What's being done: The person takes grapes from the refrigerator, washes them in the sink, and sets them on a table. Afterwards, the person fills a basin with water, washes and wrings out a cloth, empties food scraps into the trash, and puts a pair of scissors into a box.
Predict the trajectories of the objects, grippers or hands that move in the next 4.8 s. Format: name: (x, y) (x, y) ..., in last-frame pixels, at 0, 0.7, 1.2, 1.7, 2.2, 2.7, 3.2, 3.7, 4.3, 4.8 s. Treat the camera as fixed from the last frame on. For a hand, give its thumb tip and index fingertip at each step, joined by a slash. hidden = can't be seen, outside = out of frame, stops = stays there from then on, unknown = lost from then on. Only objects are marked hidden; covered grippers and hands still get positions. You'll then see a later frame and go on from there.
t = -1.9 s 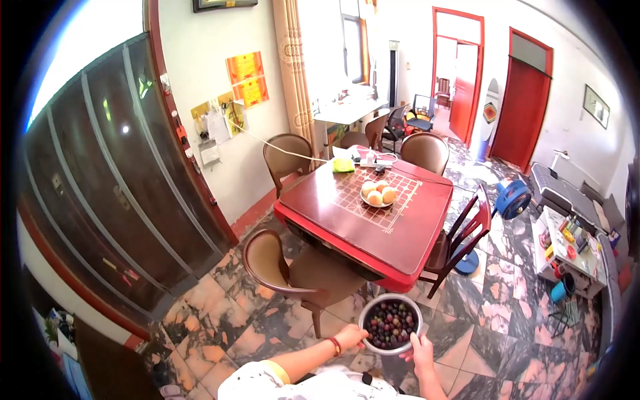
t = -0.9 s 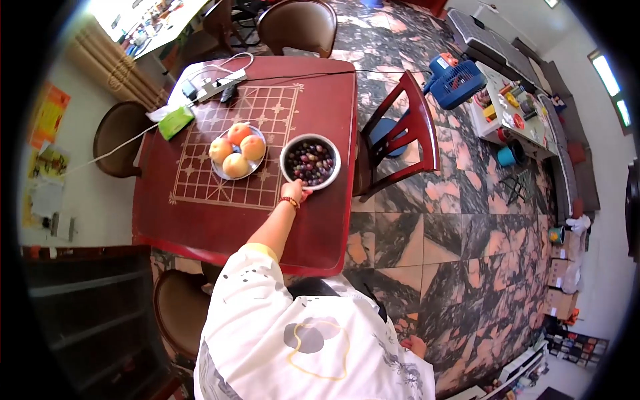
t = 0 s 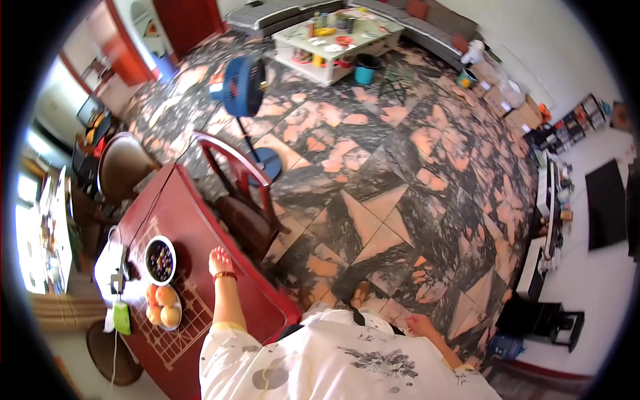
clear plastic door curtain: hidden outside outside outside outside outside outside outside outside (543, 398)
left hand: (211, 250)/(214, 248) (295, 238)/(297, 239) (411, 220)/(402, 225) (451, 291)/(444, 285) (483, 324)/(480, 321) (510, 365)/(508, 363) (528, 395)/(526, 393) outside (517, 358)/(514, 358) (467, 359)/(465, 361)
right hand: (408, 320)/(407, 320) (464, 326)/(459, 324) (401, 377)/(397, 378) outside outside outside outside outside outside outside

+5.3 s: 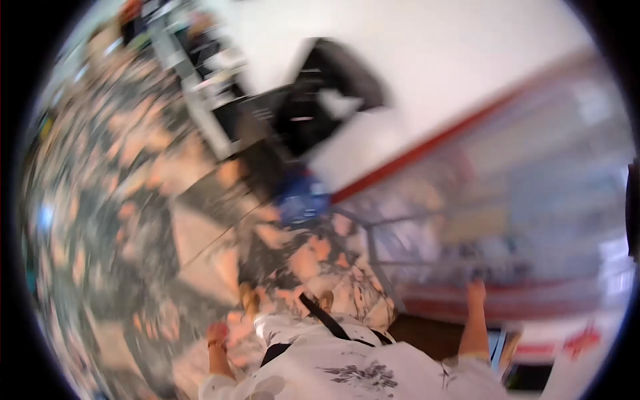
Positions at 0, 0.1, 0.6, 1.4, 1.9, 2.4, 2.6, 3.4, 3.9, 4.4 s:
clear plastic door curtain: (480, 210) (500, 221) (497, 224) (484, 232) (432, 164) hidden hidden hidden hidden hidden
left hand: (221, 326)/(221, 328) (223, 319)/(222, 323) (436, 252)/(434, 249) (466, 177)/(468, 166) (433, 161)/(428, 158) (445, 139)/(441, 139) (454, 121)/(451, 122) (438, 86)/(436, 86) (441, 71)/(438, 72) (432, 55)/(431, 56)
right hand: (468, 283)/(472, 279) (474, 273)/(482, 269) (485, 250)/(496, 241) (503, 271)/(504, 271) (473, 232)/(473, 233) (476, 180)/(475, 181) (478, 180)/(478, 182) (470, 113)/(469, 114) (463, 108)/(463, 110) (460, 73)/(459, 74)

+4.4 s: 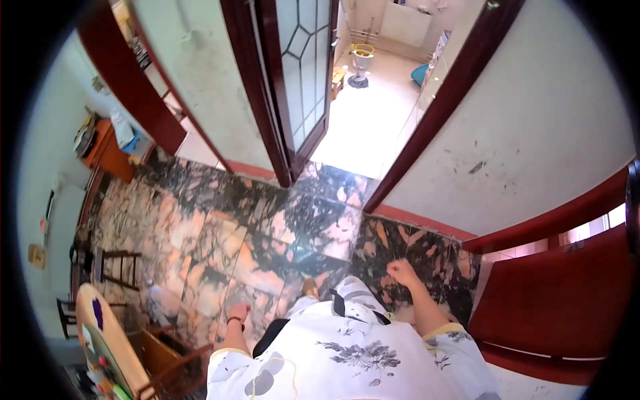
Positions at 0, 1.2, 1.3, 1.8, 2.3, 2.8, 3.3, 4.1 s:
mint green plastic basin: hidden (486, 43) (486, 43) (486, 43) (489, 43) (486, 40) (473, 36) (482, 62)
purple and gray cloth: hidden (513, 80) (513, 80) (513, 80) (513, 80) (515, 80) (518, 60) (517, 52)
left hand: (249, 308)/(250, 310) (386, 66)/(386, 68) (395, 64)/(395, 67) (441, 50)/(439, 53) (481, 38)/(478, 47) (476, 39)/(478, 42) (460, 29)/(459, 31) (469, 49)/(468, 53)
right hand: (391, 268)/(392, 268) (406, 90)/(405, 93) (412, 93)/(411, 95) (451, 91)/(448, 93) (480, 80)/(479, 81) (510, 69)/(513, 70) (515, 51)/(519, 53) (520, 46)/(523, 47)

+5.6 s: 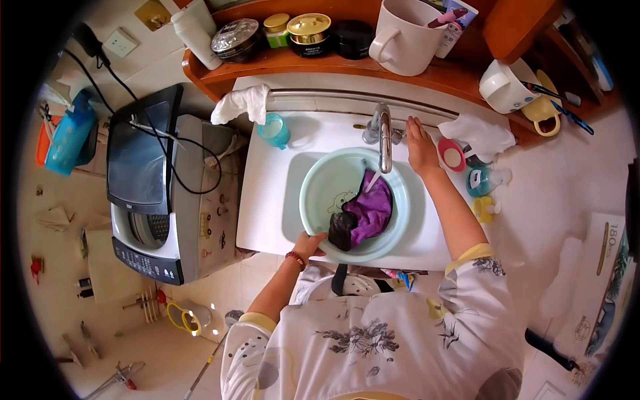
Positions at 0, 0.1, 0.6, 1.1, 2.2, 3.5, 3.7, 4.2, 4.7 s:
mint green plastic basin: (354, 205) (354, 204) (354, 202) (354, 202) (341, 203) (353, 202) stops
left hand: (326, 233)/(325, 234) (325, 231)/(322, 232) (282, 233)/(283, 230) (248, 315)/(258, 318) (224, 311)/(234, 314) (224, 274)/(223, 276) (204, 258)/(201, 260) (174, 221)/(166, 226) (175, 218)/(168, 223)
right hand: (413, 140)/(410, 122) (411, 143)/(409, 125) (403, 239)/(404, 226) (364, 264)/(361, 253) (316, 258)/(310, 248) (382, 271)/(381, 255) (380, 271)/(377, 254) (379, 265)/(376, 250) (379, 263)/(376, 249)

